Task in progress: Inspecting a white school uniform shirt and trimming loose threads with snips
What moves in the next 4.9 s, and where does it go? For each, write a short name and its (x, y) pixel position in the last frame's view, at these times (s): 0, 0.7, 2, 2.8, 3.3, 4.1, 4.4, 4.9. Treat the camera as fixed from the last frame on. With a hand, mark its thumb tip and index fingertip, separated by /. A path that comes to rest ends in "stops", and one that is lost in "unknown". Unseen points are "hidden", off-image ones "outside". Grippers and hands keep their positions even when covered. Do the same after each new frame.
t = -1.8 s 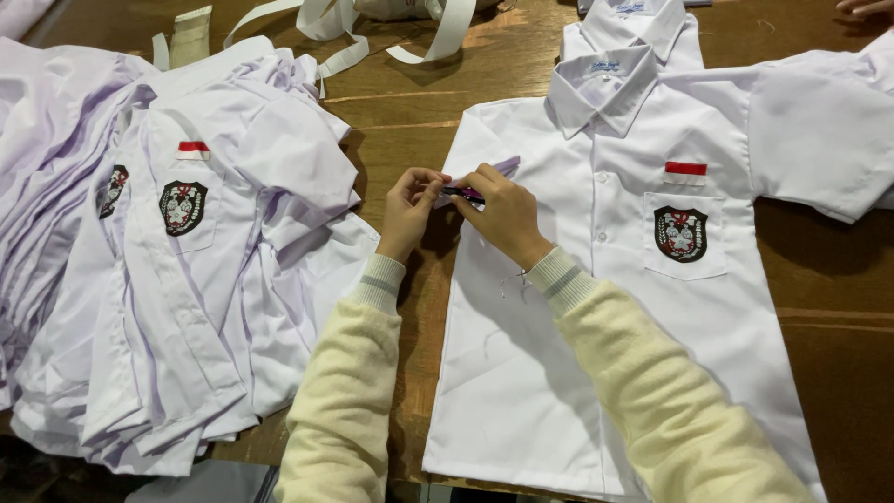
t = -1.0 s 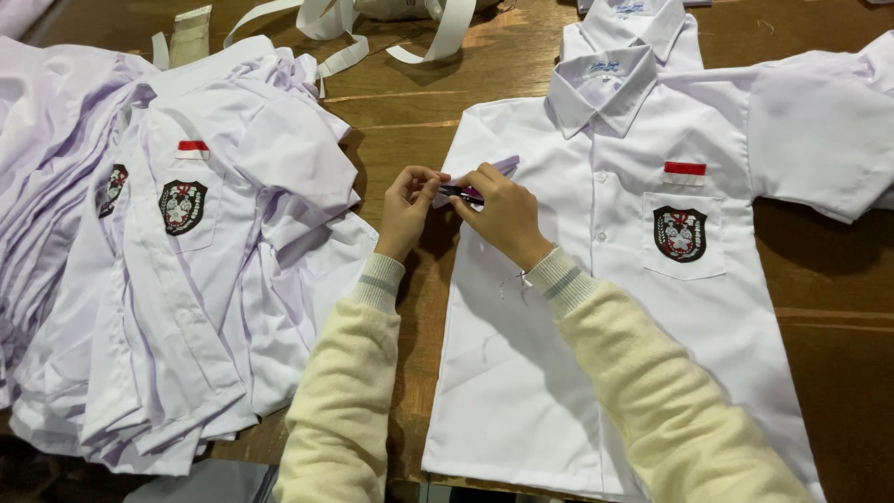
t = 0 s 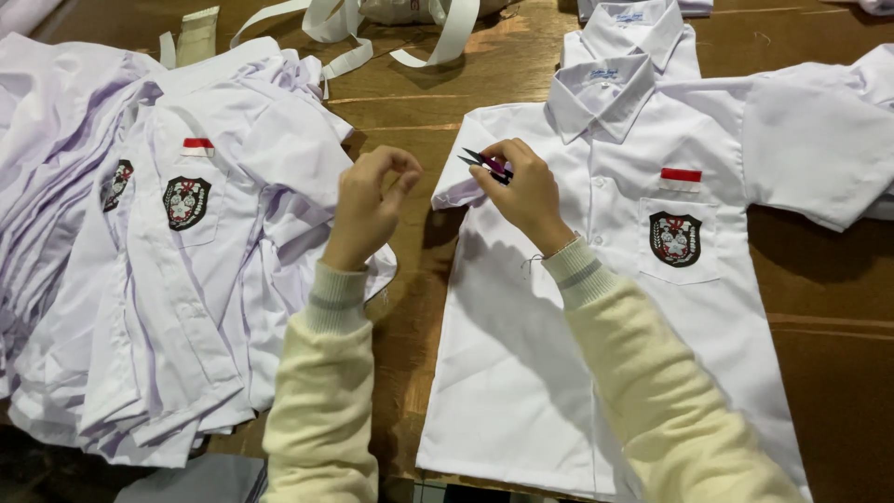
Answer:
black and purple thread snips: (487, 165) (502, 155) (494, 160) (497, 172) (497, 185) (479, 197) (472, 198) (467, 197)
left hand: (421, 173)/(417, 172) (246, 425)/(214, 428) outside (422, 245)/(420, 230) (448, 204)/(449, 193) (443, 189)/(442, 186) stops
right hand: (474, 167)/(484, 157) (490, 159)/(498, 151) (481, 166)/(489, 159) (487, 181)/(494, 167) (487, 197)/(494, 184) (470, 207)/(474, 195) (461, 206)/(467, 193) (458, 207)/(463, 196)

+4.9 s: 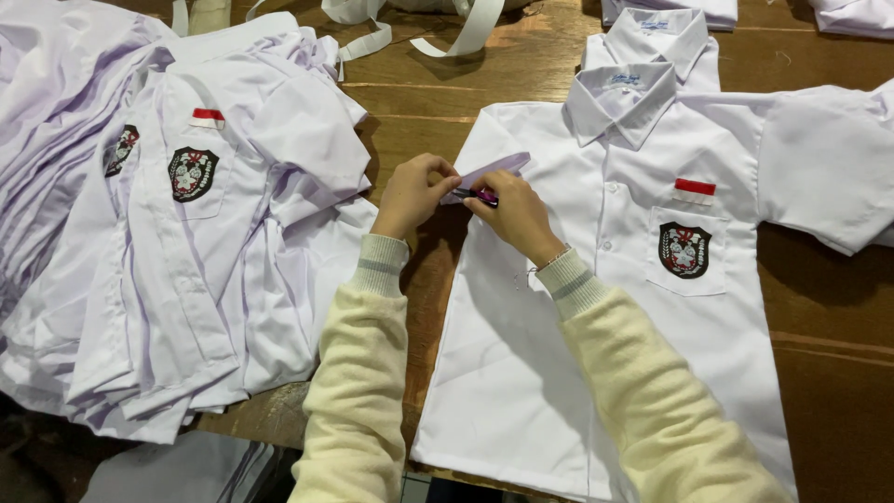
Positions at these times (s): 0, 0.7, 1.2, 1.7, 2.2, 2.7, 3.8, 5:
white school uniform shirt: (608, 279) (608, 279) (609, 279) (609, 278) (607, 284) (607, 284) (603, 305) (593, 307)
black and purple thread snips: (478, 194) (483, 194) (481, 192) (480, 193) (505, 167) (529, 156) (871, 272) (779, 233)
left hand: (457, 181)/(456, 178) (462, 176)/(457, 173) (465, 177)/(460, 176) (463, 177)/(459, 177) (443, 177)/(438, 172) (288, 478)/(283, 485) (493, 208)/(496, 193) (731, 210)/(715, 206)
right hand: (467, 203)/(474, 192) (472, 201)/(479, 189) (470, 199)/(475, 188) (470, 200)/(474, 190) (492, 171)/(502, 163) (519, 163)/(525, 158) (833, 256)/(840, 264) (732, 223)/(751, 216)

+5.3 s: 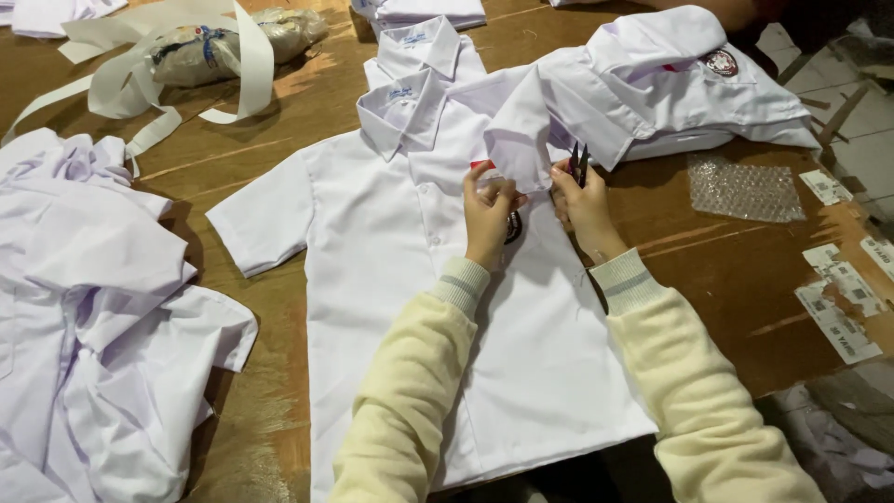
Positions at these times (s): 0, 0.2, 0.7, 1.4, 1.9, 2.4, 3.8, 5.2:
black and purple thread snips: (578, 165) (573, 167) (572, 174) (554, 184) (553, 187) (548, 187) (551, 184) (630, 244)
left hand: (511, 180)/(493, 170) (507, 184)/(508, 183) (537, 193)/(531, 186) (522, 184)/(520, 182) (522, 183)/(521, 182) (524, 184)/(523, 184) (524, 185)/(523, 184) outside
right hand: (553, 168)/(554, 171) (550, 171)/(551, 172) (546, 172)/(548, 176) (539, 190)/(548, 168) (545, 199)/(551, 183) (548, 198)/(551, 186) (548, 198)/(554, 183) (617, 232)/(635, 213)

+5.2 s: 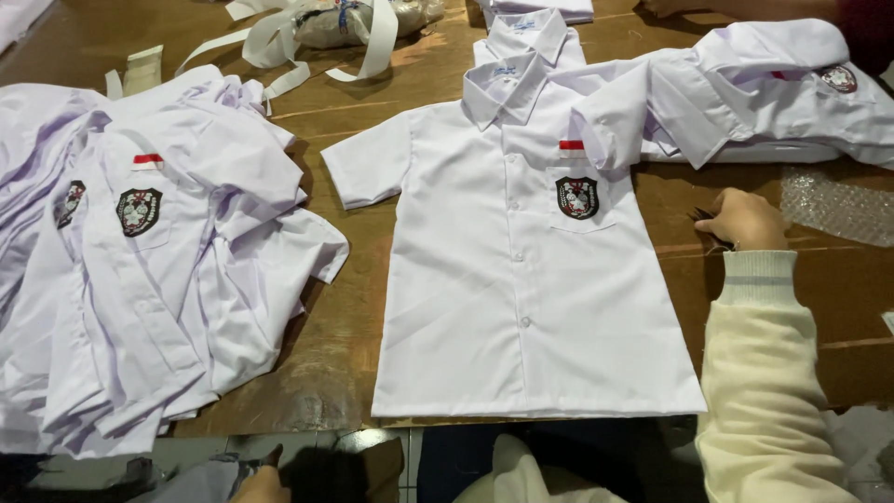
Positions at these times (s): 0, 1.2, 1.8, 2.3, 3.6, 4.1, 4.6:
white school uniform shirt: (520, 251) (520, 251) (525, 258) (530, 259) (479, 104) (527, 96) (565, 166)
black and purple thread snips: (710, 226) (790, 257) stops
left hand: (280, 492)/(276, 444) (403, 214)/(396, 213) (410, 208)/(393, 204) (497, 196)/(489, 159) (299, 112)/(346, 65) (295, 78)/(258, 32) (318, 250)/(353, 259)
right hand: (694, 226)/(716, 212) (698, 218)/(726, 192) (667, 151)/(662, 150) (614, 110)/(607, 123) outside (615, 48)/(527, 50) (732, 167)/(655, 152)

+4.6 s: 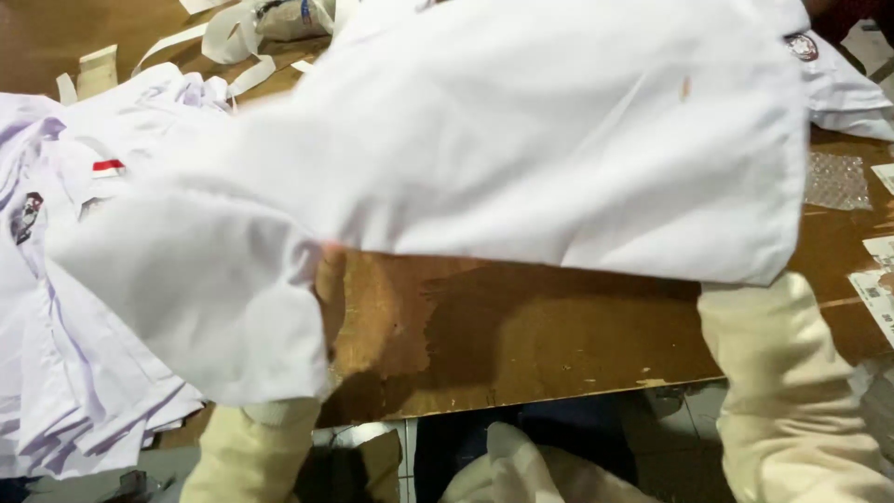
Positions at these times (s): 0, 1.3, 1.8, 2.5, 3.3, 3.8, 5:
white school uniform shirt: (531, 147) (493, 249) (503, 262) (493, 265) (504, 264) stops
left hand: (286, 246)/(321, 252) (304, 385)/(294, 384) (316, 354)/(291, 351) (321, 347)/(295, 344) (316, 349)/(299, 348) (304, 251)/(292, 243) (343, 130)/(342, 131)
right hand: (691, 139)/(617, 127) (669, 262)/(690, 262) (686, 285)/(710, 271) (621, 258)/(633, 257) (791, 261)/(805, 264) (797, 243)/(819, 212) (590, 254)/(584, 225)

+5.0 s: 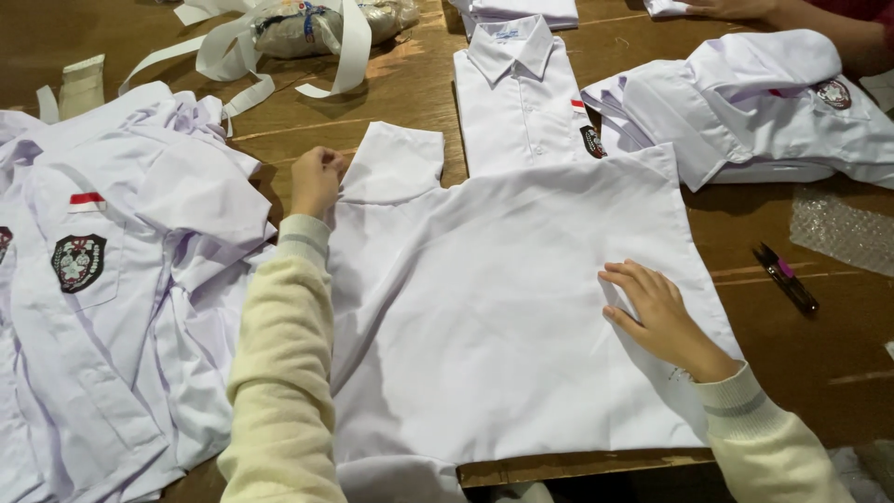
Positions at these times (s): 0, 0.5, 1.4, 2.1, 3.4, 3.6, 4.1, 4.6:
left hand: (343, 161)/(342, 161) (201, 366)/(212, 372) (246, 452)/(250, 438) (296, 414)/(299, 434) (298, 333)/(289, 332) (316, 296)/(292, 300) (284, 294)/(284, 289) (288, 301)/(287, 289)
right hand: (606, 309)/(599, 277) (607, 311)/(601, 276) (730, 369)/(759, 387) (741, 369)/(756, 396) (707, 298)/(727, 308) (694, 277)/(716, 288) (696, 280)/(720, 291) (697, 277)/(715, 283)

